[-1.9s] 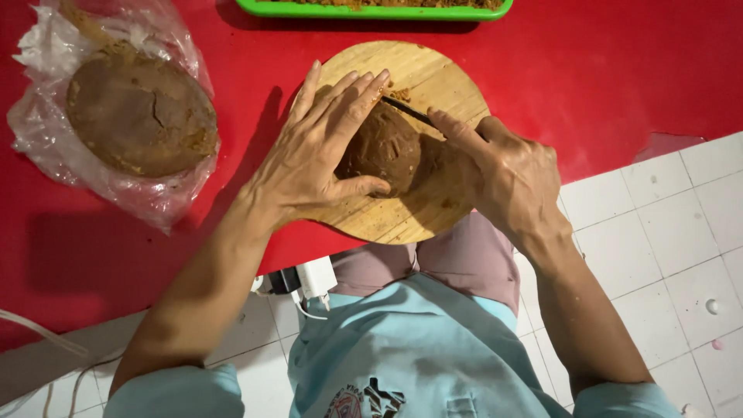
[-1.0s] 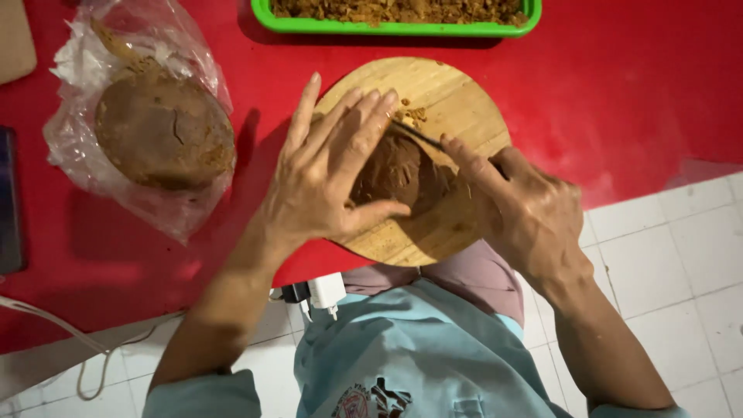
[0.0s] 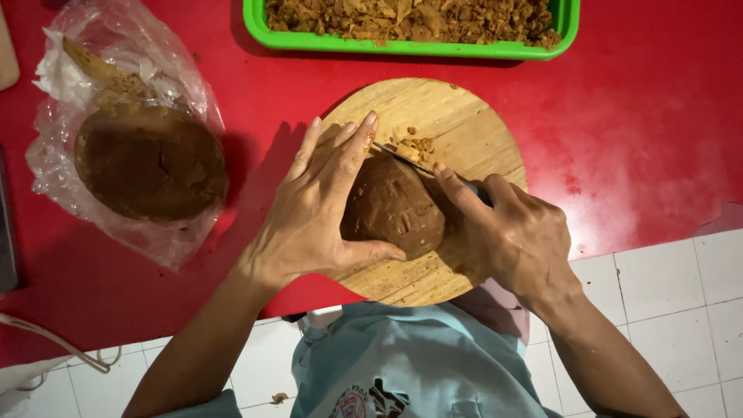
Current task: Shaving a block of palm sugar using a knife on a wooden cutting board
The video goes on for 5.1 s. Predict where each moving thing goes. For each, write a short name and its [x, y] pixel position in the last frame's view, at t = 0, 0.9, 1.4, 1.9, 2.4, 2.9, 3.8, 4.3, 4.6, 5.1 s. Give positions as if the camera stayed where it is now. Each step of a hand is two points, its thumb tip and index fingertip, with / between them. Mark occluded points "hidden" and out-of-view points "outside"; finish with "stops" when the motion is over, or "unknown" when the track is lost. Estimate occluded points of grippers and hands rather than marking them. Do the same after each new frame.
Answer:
knife with a dark handle: [433, 174] [436, 183] [445, 182] [442, 193] [439, 185] [439, 180] [434, 179] [445, 204] [444, 195] [447, 189]
left hand: [408, 261]/[369, 129] [405, 276]/[360, 151] [405, 295]/[373, 147] [408, 279]/[369, 147] [405, 274]/[370, 131] [406, 265]/[375, 126] [407, 270]/[368, 132] [409, 295]/[377, 159] [410, 275]/[387, 143] [401, 275]/[375, 136]
right hand: [459, 228]/[445, 171] [475, 206]/[450, 179] [493, 213]/[459, 183] [512, 224]/[458, 194] [497, 211]/[455, 186] [479, 219]/[457, 178] [467, 214]/[447, 177] [507, 238]/[461, 206] [493, 229]/[458, 195] [494, 216]/[464, 192]

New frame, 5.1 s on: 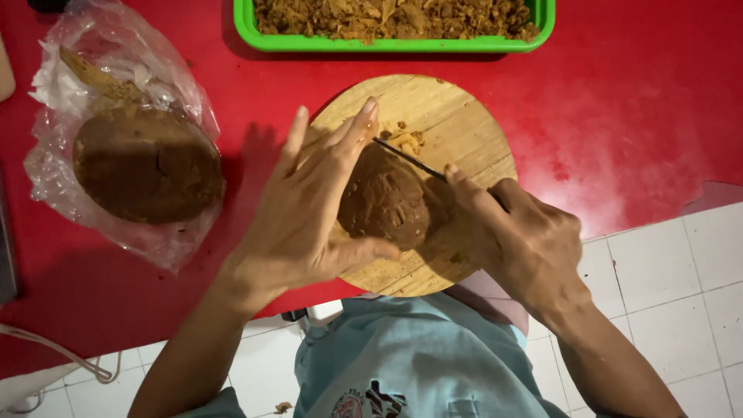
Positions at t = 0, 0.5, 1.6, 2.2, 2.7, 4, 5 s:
knife with a dark handle: [439, 175] [430, 175] [420, 164] [433, 188] [432, 176] [433, 178] [424, 170]
left hand: [397, 256]/[366, 123] [401, 251]/[362, 130] [394, 226]/[352, 115] [401, 265]/[362, 141] [400, 246]/[367, 116] [399, 238]/[366, 118] [391, 229]/[359, 117]
right hand: [485, 200]/[455, 177] [470, 201]/[444, 172] [451, 203]/[432, 161] [491, 210]/[451, 188] [471, 207]/[449, 175] [481, 202]/[448, 176] [458, 203]/[441, 167]

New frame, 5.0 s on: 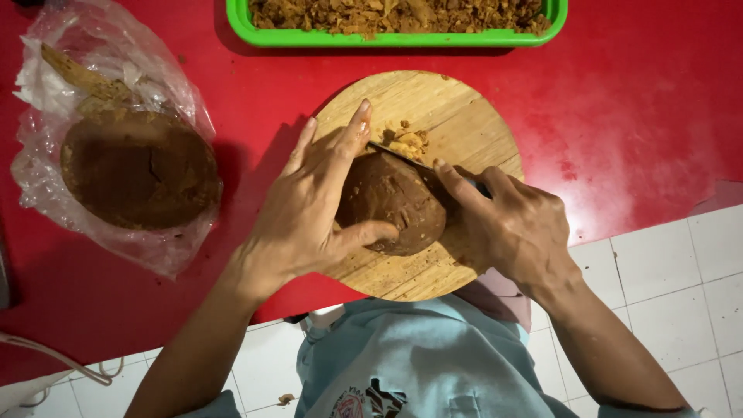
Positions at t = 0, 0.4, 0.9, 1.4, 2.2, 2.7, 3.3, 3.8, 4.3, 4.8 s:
knife with a dark handle: [430, 170] [447, 188] [409, 201] [443, 184] [451, 177] [450, 177] [446, 174] [438, 177] stops
left hand: [397, 235]/[364, 117] [397, 256]/[369, 129] [358, 260]/[337, 141] [392, 207]/[385, 100] [391, 196]/[385, 91] [392, 202]/[386, 94] [342, 169]/[355, 82] unknown
right hand: [465, 204]/[448, 167] [494, 213]/[466, 184] [459, 246]/[427, 203] [474, 219]/[458, 179] [488, 197]/[455, 169] [486, 206]/[452, 169] [483, 202]/[452, 173] [487, 202]/[456, 171] [486, 208]/[449, 175] [480, 200]/[443, 167]

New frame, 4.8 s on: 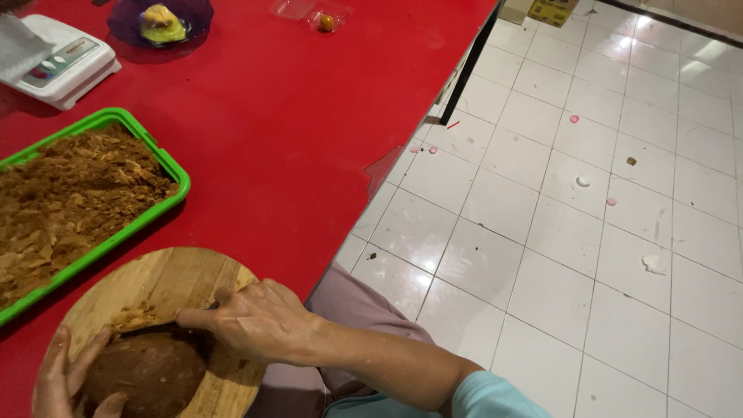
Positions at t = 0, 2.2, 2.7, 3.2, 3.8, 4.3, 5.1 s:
knife with a dark handle: [172, 326] [171, 324] [172, 323] [175, 319] [227, 262] [190, 308] [170, 342]
right hand: [217, 313]/[176, 316] [223, 313]/[178, 312] [223, 310]/[177, 308] [226, 310]/[182, 308] [261, 271]/[244, 254] [237, 293]/[192, 300] [215, 327]/[172, 334]

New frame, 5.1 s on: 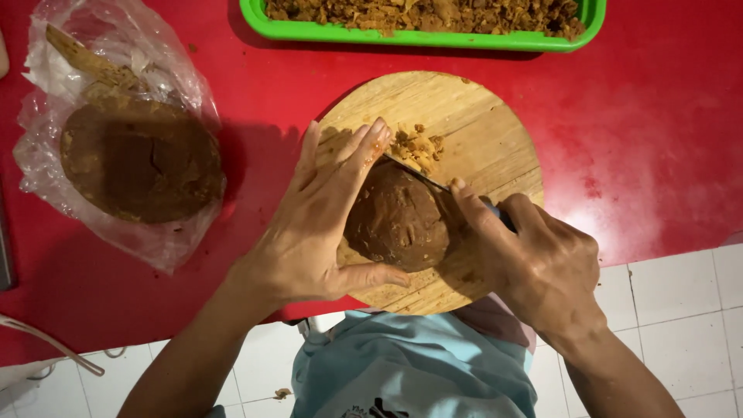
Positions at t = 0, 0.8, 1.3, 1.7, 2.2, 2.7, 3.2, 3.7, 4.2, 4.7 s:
knife with a dark handle: [445, 189] [445, 177] [449, 188] [458, 194] [452, 191] [461, 209] [447, 183] [448, 197] [440, 176] [445, 192]
left hand: [410, 279]/[378, 138] [409, 259]/[384, 124] [417, 275]/[390, 138] [407, 316]/[384, 140] [416, 266]/[393, 123] [404, 323]/[378, 158] [406, 255]/[375, 122] [388, 314]/[357, 158] [395, 246]/[370, 124] [401, 299]/[361, 159]
right hand: [491, 216]/[461, 189] [467, 242]/[463, 175] [484, 224]/[464, 186] [524, 225]/[477, 195] [501, 231]/[468, 193] [516, 231]/[477, 213] [508, 209]/[463, 183] [485, 215]/[463, 195] [471, 210]/[454, 175] [473, 216]/[462, 189]

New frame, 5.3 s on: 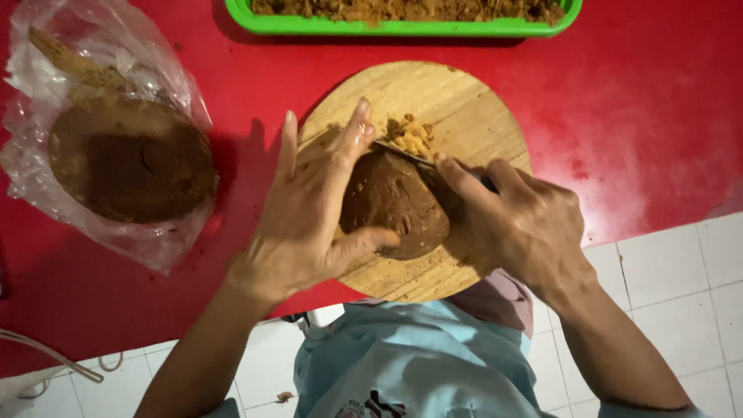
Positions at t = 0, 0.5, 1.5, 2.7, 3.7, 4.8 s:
knife with a dark handle: [432, 165] [443, 186] [443, 183] [442, 185] [446, 192] [444, 185]
left hand: [400, 242]/[360, 117] [399, 279]/[356, 144] [400, 252]/[371, 122] [405, 247]/[376, 115] [406, 251]/[384, 116] [404, 222]/[388, 109]
right hand: [457, 214]/[447, 163] [501, 206]/[458, 186] [496, 211]/[460, 187] [496, 219]/[460, 191] [496, 222]/[462, 194] [483, 213]/[460, 184]

